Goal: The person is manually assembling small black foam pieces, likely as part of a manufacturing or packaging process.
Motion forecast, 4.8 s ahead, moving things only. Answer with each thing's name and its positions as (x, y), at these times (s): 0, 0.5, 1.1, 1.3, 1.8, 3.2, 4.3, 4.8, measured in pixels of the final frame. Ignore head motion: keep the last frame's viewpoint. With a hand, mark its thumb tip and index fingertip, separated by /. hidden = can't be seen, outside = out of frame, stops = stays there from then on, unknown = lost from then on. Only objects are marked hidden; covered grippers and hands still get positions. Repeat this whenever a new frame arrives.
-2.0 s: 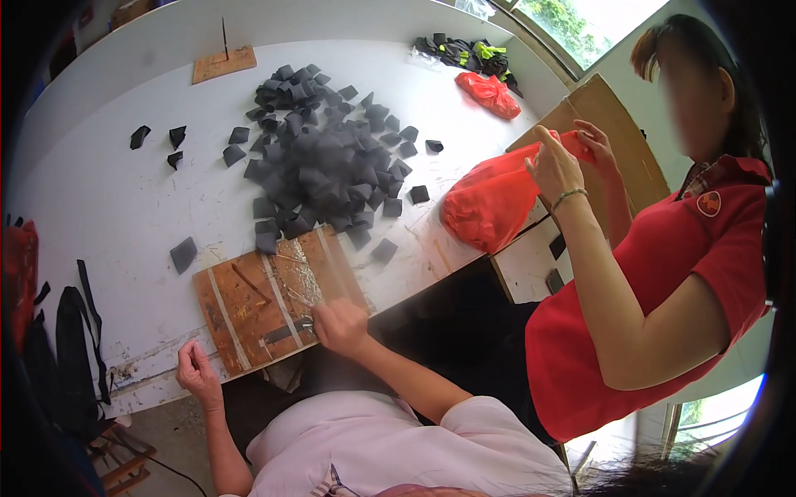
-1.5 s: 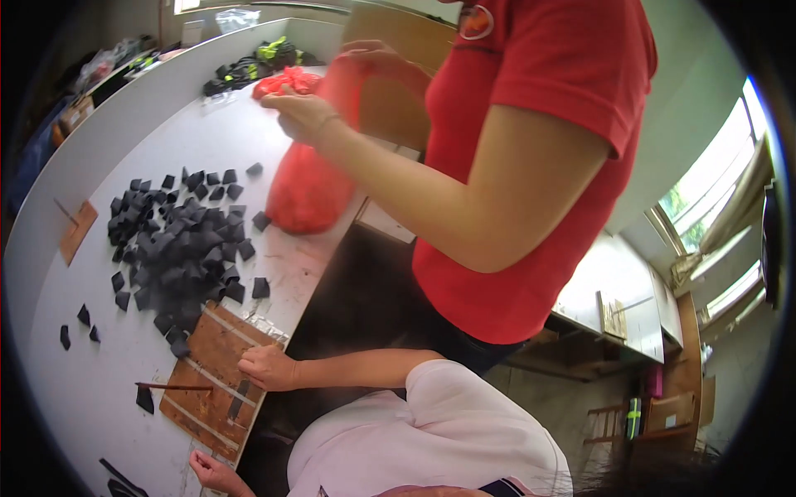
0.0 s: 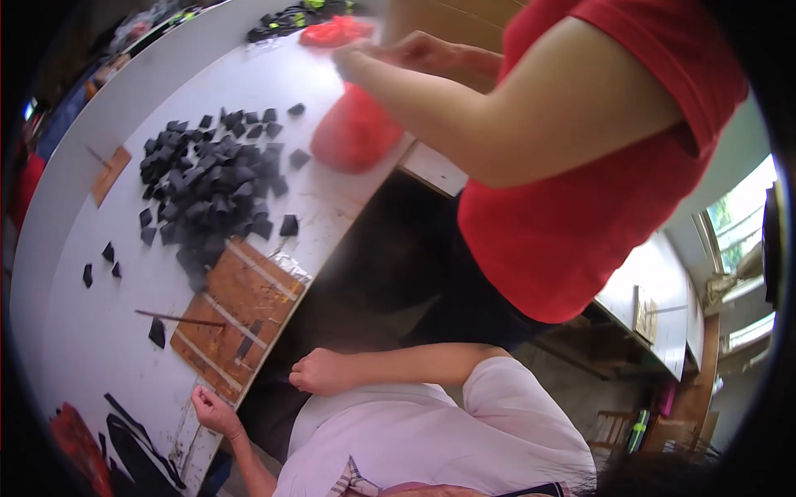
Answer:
left hand: (201, 389)/(199, 387) (206, 385)/(204, 386) (207, 370)/(205, 380) (206, 365)/(204, 373) (201, 362)/(200, 366) (190, 420)/(188, 422) (185, 420)/(186, 422) (192, 417)/(191, 419)
right hand: (304, 391)/(305, 384) (285, 370)/(287, 368) (236, 362)/(248, 361) (229, 362)/(243, 362) (225, 361)/(238, 360) (340, 47)/(352, 53) (358, 254)/(365, 260) (362, 306)/(362, 306)

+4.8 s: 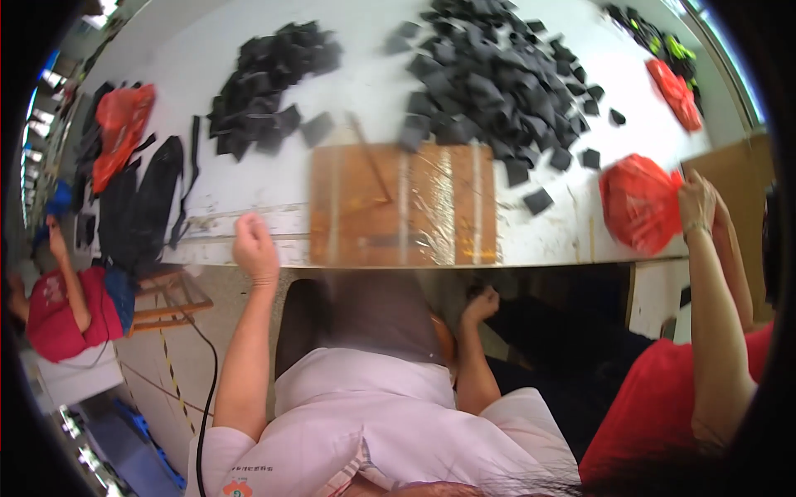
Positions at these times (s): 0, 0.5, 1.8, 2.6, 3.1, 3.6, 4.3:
small black fabric piece: (317, 129) (317, 129) (330, 116) hidden hidden hidden hidden
left hand: (274, 212)/(271, 211) (289, 217)/(284, 210) (333, 118)/(328, 110) (336, 298)/(332, 296) (374, 304)/(372, 305) (360, 296)/(359, 295) (327, 291)/(332, 285)
right hand: (498, 295)/(497, 294) (518, 260)/(540, 262) (453, 167)/(446, 135) (488, 324)/(488, 326) (497, 384)/(503, 377) (506, 366)/(505, 351) (351, 296)/(369, 273)

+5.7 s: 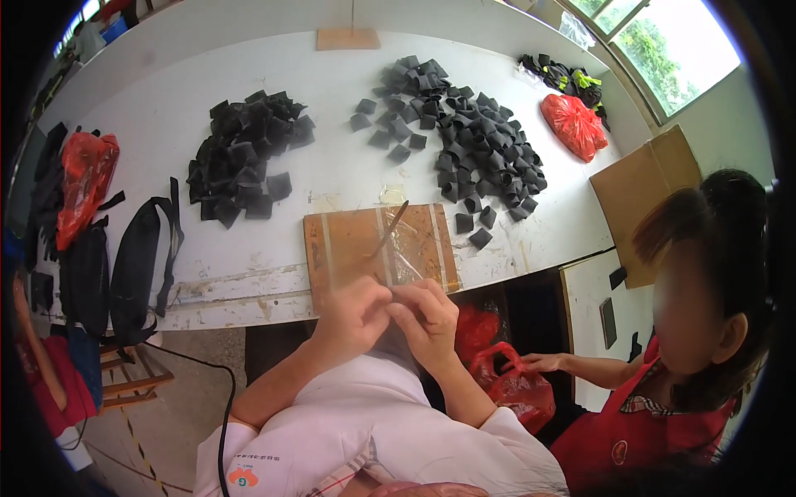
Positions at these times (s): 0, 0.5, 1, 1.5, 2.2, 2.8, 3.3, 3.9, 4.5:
small black fabric piece: hidden (380, 274) (394, 253) (391, 219) (406, 222) (386, 212) hidden hidden hidden
small black fabric piece: (279, 186) (279, 186) (279, 186) (279, 186) (279, 186) (279, 186) (279, 186) (371, 265) (369, 264)
left hand: (384, 306)/(384, 298) (362, 271)/(355, 246) (371, 250)/(375, 236) (375, 217)/(380, 200) (394, 212)/(398, 207) (359, 202)/(360, 200) (288, 197)/(282, 192) (346, 265)/(342, 260) (360, 281)/(359, 279)
right hand: (389, 310)/(396, 286) (389, 275)/(393, 268) (412, 242)/(406, 261) (400, 209)/(391, 220) (380, 232)/(401, 204) (403, 225)/(407, 218) (484, 165)/(465, 179) (357, 258)/(355, 258) (377, 272)/(392, 263)

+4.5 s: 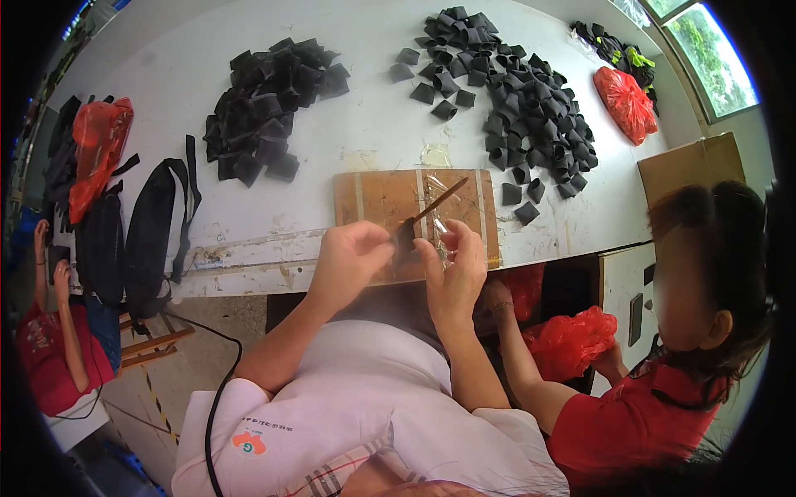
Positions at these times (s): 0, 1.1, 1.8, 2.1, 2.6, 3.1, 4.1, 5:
small black fabric piece: (405, 236) (456, 183) (455, 198) (448, 189) (461, 206) (436, 180) (512, 163) hidden
small black fabric piece: (282, 166) (282, 166) (282, 166) (282, 166) (282, 166) (282, 166) (282, 166) (405, 244)
left hand: (395, 256)/(393, 253) (425, 184)/(438, 161) (437, 189)/(448, 177) (434, 184)/(439, 178) (451, 193)/(459, 182) (395, 159)/(420, 151) (367, 179)/(365, 170) (383, 243)/(391, 240)
right hand: (414, 246)/(432, 237) (471, 167)/(457, 198) (430, 214)/(458, 186) (439, 206)/(460, 191) (442, 205)/(449, 197) (447, 204)/(467, 171) (515, 161)/(506, 165) (416, 228)/(405, 234)

